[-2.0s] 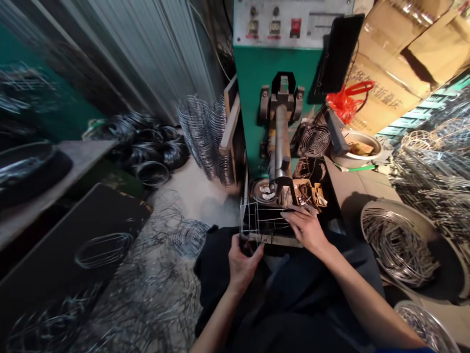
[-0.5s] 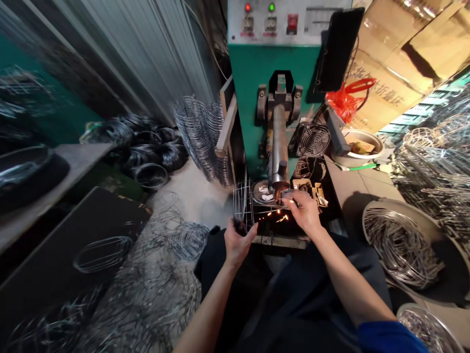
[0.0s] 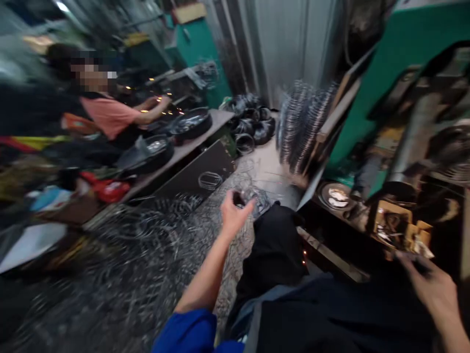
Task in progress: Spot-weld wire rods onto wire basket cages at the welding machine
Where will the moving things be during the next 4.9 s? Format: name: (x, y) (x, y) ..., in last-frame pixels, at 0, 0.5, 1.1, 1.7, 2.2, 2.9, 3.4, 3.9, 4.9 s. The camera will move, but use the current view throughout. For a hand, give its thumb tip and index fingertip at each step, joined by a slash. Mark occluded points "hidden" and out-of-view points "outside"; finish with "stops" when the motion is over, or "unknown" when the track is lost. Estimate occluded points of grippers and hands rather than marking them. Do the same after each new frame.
wire basket cage: hidden hidden hidden hidden (336, 239) (333, 214) (336, 208) (339, 209) (345, 202)
U-shaped wire rod: hidden hidden hidden hidden outside (381, 238) (373, 232) (375, 228) (377, 219)
left hand: (250, 202)/(240, 197) (238, 204)/(231, 203) unknown

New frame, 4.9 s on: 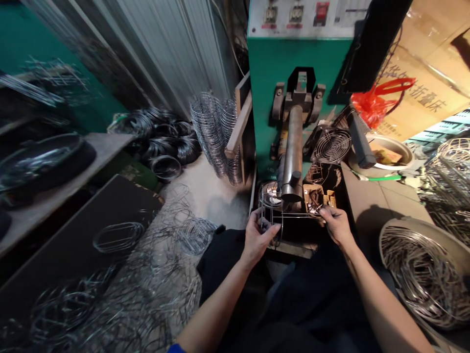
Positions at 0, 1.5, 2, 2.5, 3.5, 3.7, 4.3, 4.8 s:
wire basket cage: (272, 214) (278, 215) (281, 211) (270, 230) (268, 227) (270, 225) (272, 220) (274, 216)
U-shaped wire rod: hidden hidden (432, 285) (464, 272) (295, 230) (296, 227) (297, 222) (299, 221)
left hand: (280, 224)/(266, 210) (290, 224)/(274, 204) (291, 226)/(277, 206) (277, 256)/(263, 232) (276, 246)/(262, 226) (277, 243)/(262, 224) (279, 235)/(263, 215) (282, 233)/(268, 216)
right hand: (319, 209)/(331, 223) (394, 243)/(392, 243) (432, 291)/(430, 288) outside/(460, 248) (306, 221)/(324, 232) (306, 217)/(324, 228) (307, 209)/(323, 221) (311, 207)/(325, 219)

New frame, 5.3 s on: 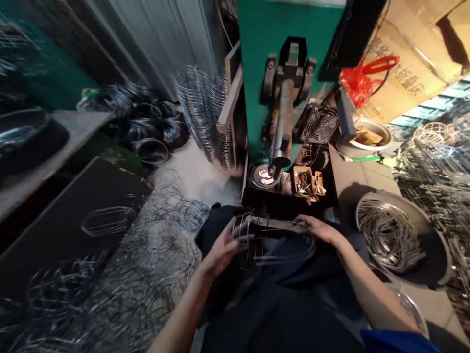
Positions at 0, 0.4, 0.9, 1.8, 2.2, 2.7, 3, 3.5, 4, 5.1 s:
wire basket cage: (253, 238) (258, 227) (262, 198) (266, 192) (268, 191) (266, 192) (265, 190) (267, 182) (270, 198) (278, 260)
left hand: (236, 244)/(239, 219) (251, 236)/(249, 222) (260, 212)/(251, 195) (266, 204)/(256, 188) (267, 202)/(258, 185) (266, 203)/(257, 189) (265, 197)/(256, 184) (268, 189)/(259, 178) (268, 205)/(266, 198) (264, 197)/(268, 193)
right hand: (296, 230)/(295, 226) (304, 214)/(304, 220) (301, 187)/(312, 198) (300, 179)/(314, 189) (301, 178)/(315, 187) (302, 189)/(306, 199) (296, 183)/(303, 193) (297, 176)/(305, 186) (318, 190)/(322, 181) (293, 199)/(290, 192)

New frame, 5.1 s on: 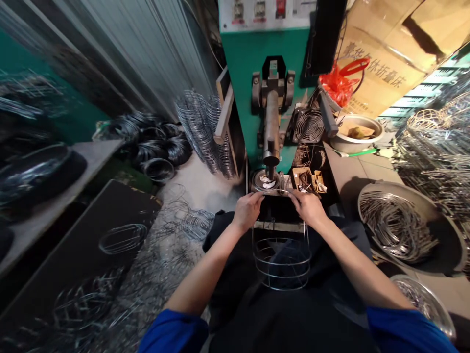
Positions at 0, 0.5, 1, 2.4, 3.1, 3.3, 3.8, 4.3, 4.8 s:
wire basket cage: (281, 255) (281, 249) (281, 248) (284, 247) (287, 228) (285, 226) (269, 211) (257, 206) (250, 196)
small wire hook piece: hidden hidden hidden hidden hidden hidden (411, 273) (285, 195) (276, 183)
left hand: (262, 197)/(266, 193) (256, 191)/(259, 195) (254, 188)/(257, 193) (256, 189)/(260, 190) (276, 241)/(274, 232) (280, 239)/(271, 226) (276, 229)/(257, 213) (263, 221)/(244, 206) (258, 211)/(239, 199)
right hand: (290, 196)/(287, 190) (287, 190)/(285, 182) (285, 187)/(282, 181) (288, 186)/(291, 196) (378, 239)/(373, 236) (395, 286)/(404, 301) (401, 260)/(406, 274) (285, 203)/(277, 201) (276, 192)/(270, 191)

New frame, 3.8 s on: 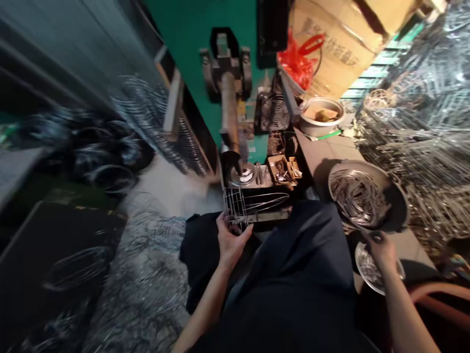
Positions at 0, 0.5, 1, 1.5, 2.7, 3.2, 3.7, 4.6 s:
wire basket cage: (241, 208) (226, 205) (216, 196) (213, 190) (236, 228) (261, 248) (244, 244) (234, 220)
small wire hook piece: (369, 236) (254, 188) (242, 178) (239, 175) hidden hidden hidden hidden
left hand: (250, 225)/(228, 212) (234, 220)/(212, 209) (227, 210)/(205, 202) (224, 205)/(202, 197) (236, 255)/(226, 248) (249, 285)/(254, 269) (247, 258)/(245, 245) (224, 229)/(222, 218)
right hand: (361, 227)/(366, 237) (255, 197)/(246, 196) (244, 188)/(238, 187) (240, 183)/(234, 182) (356, 218)/(360, 221) unknown

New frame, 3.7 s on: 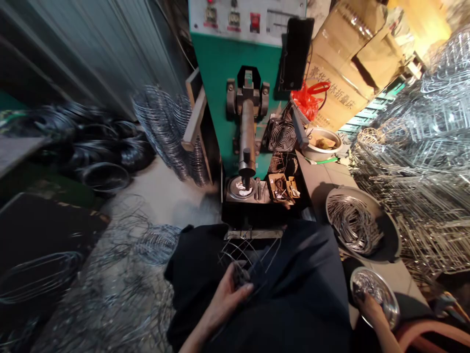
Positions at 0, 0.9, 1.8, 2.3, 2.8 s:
wire basket cage: (246, 261) (239, 233) (231, 218) (226, 209) (222, 202)
small wire hook piece: hidden (364, 297) (260, 202) (255, 196) (251, 189)
left hand: (248, 276)/(246, 262) (229, 242)/(226, 230) (216, 220)/(219, 220) (210, 212)/(215, 209) (206, 206)/(210, 203)
right hand: (359, 296)/(357, 299) (363, 293)/(366, 299) (262, 212)/(252, 209) (255, 205)/(249, 204) (252, 198)/(245, 196)

